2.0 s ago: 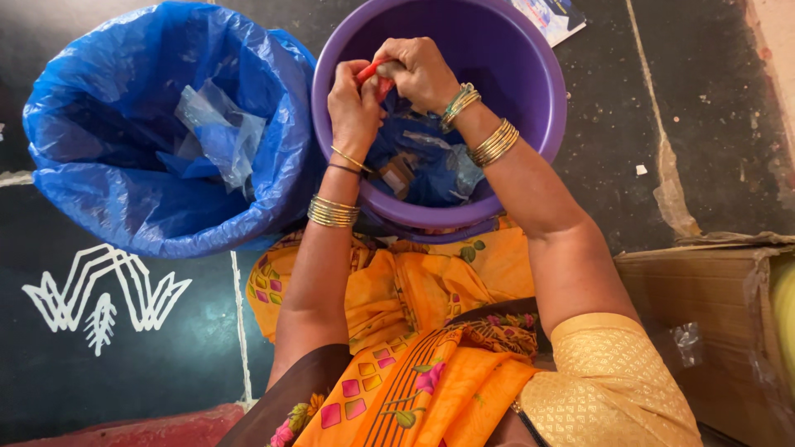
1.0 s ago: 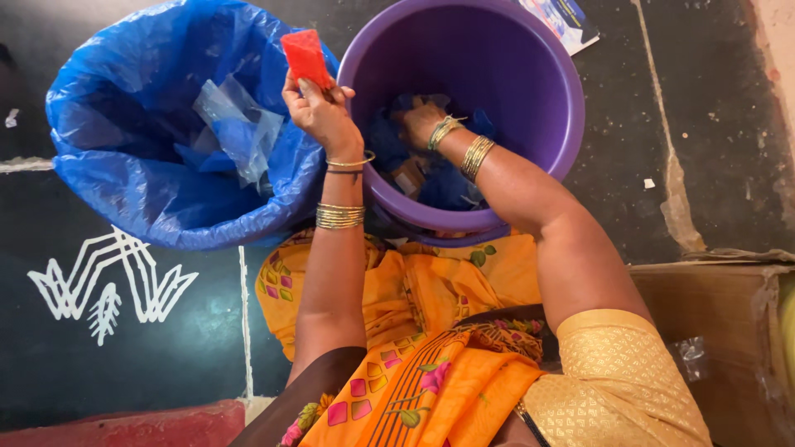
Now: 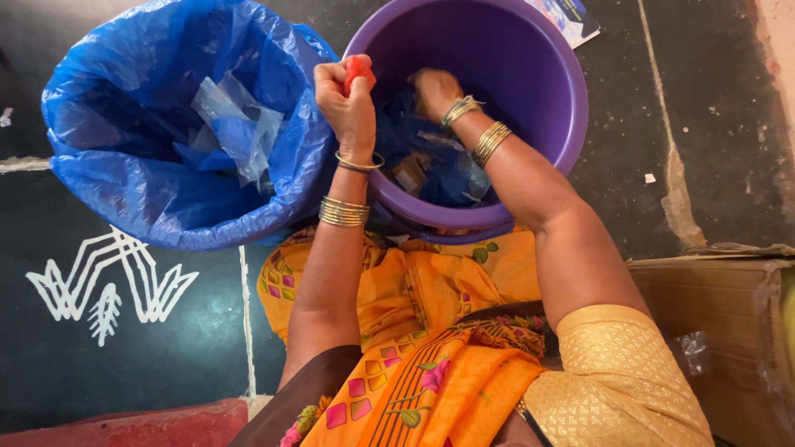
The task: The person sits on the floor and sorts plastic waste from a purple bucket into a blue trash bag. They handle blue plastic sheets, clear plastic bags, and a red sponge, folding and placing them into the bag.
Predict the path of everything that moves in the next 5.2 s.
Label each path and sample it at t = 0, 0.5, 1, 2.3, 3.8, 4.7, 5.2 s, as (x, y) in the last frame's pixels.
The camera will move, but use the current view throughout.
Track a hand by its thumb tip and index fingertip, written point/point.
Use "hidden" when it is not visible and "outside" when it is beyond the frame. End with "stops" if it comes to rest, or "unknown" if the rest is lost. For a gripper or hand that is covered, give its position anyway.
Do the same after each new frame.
small red plastic piece: (358, 72) (333, 80) (357, 82) (418, 82) (381, 68) hidden hidden
blue plastic sheet: (407, 128) (404, 128) (436, 93) (426, 82) (426, 40) stops
left hand: (357, 75)/(348, 73) (354, 62)/(348, 54) (363, 62)/(365, 60) (401, 82)/(400, 67) (362, 55)/(361, 58) (198, 66)/(205, 91) (260, 65)/(249, 68)
right hand: (416, 100)/(410, 79) (418, 115)/(412, 102) (434, 34)/(429, 22) (413, 40)/(409, 43) (419, 43)/(403, 20) (412, 53)/(400, 44) (411, 48)/(392, 31)

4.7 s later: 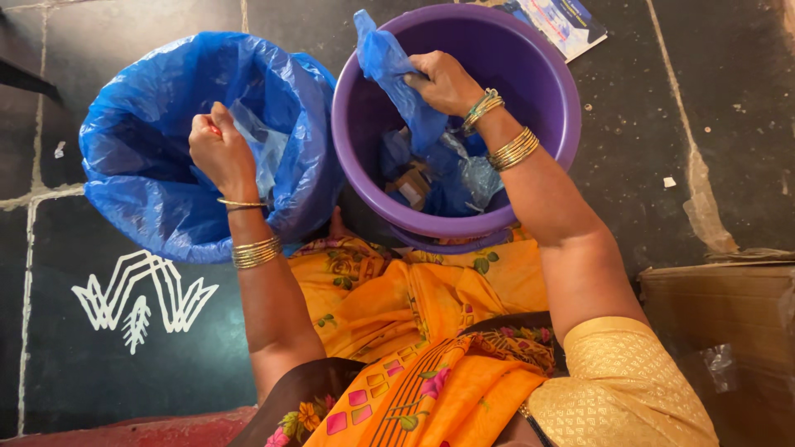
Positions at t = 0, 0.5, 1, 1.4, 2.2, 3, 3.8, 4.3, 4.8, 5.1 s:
blue plastic sheet: (400, 81) (402, 76) (383, 96) (390, 110) (390, 106) (397, 106) (395, 98) (400, 83) (393, 76) (413, 71)
left hand: (217, 104)/(224, 125) (268, 100)/(259, 103) (348, 84)/(360, 86) (344, 94)/(360, 79) (377, 100)/(379, 90) (371, 101)/(368, 83) (370, 91)/(371, 94) (378, 91)/(383, 94) (372, 92)/(374, 83) (364, 92)/(369, 96)
right hand: (406, 79)/(396, 72) (404, 75)/(386, 61) (408, 118)/(394, 117) (416, 118)/(397, 117) (390, 102)/(376, 88) (391, 99)/(382, 73) (406, 58)/(409, 57) (398, 72)/(395, 67) (401, 80)/(391, 77) (412, 82)/(403, 87)

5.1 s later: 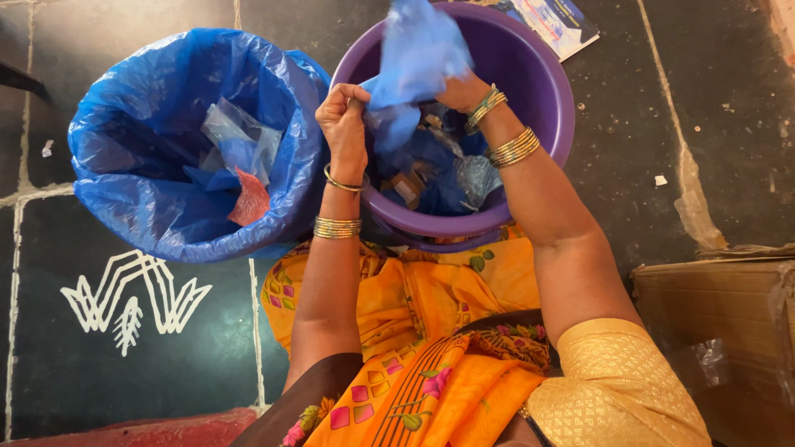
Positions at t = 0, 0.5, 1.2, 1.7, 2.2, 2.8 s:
blue plastic sheet: (410, 68) (405, 86) (387, 85) (400, 84) (384, 95) (348, 83)
left hand: (361, 89)/(366, 94) (385, 89)/(382, 87) (378, 98)/(372, 80) (375, 96)/(366, 78) (353, 91)/(366, 82) (322, 91)/(328, 69)
right hand: (410, 79)/(400, 85) (424, 56)/(401, 53) (407, 67)/(392, 60) (410, 70)/(408, 55) (402, 97)/(392, 73) (403, 114)/(372, 91)

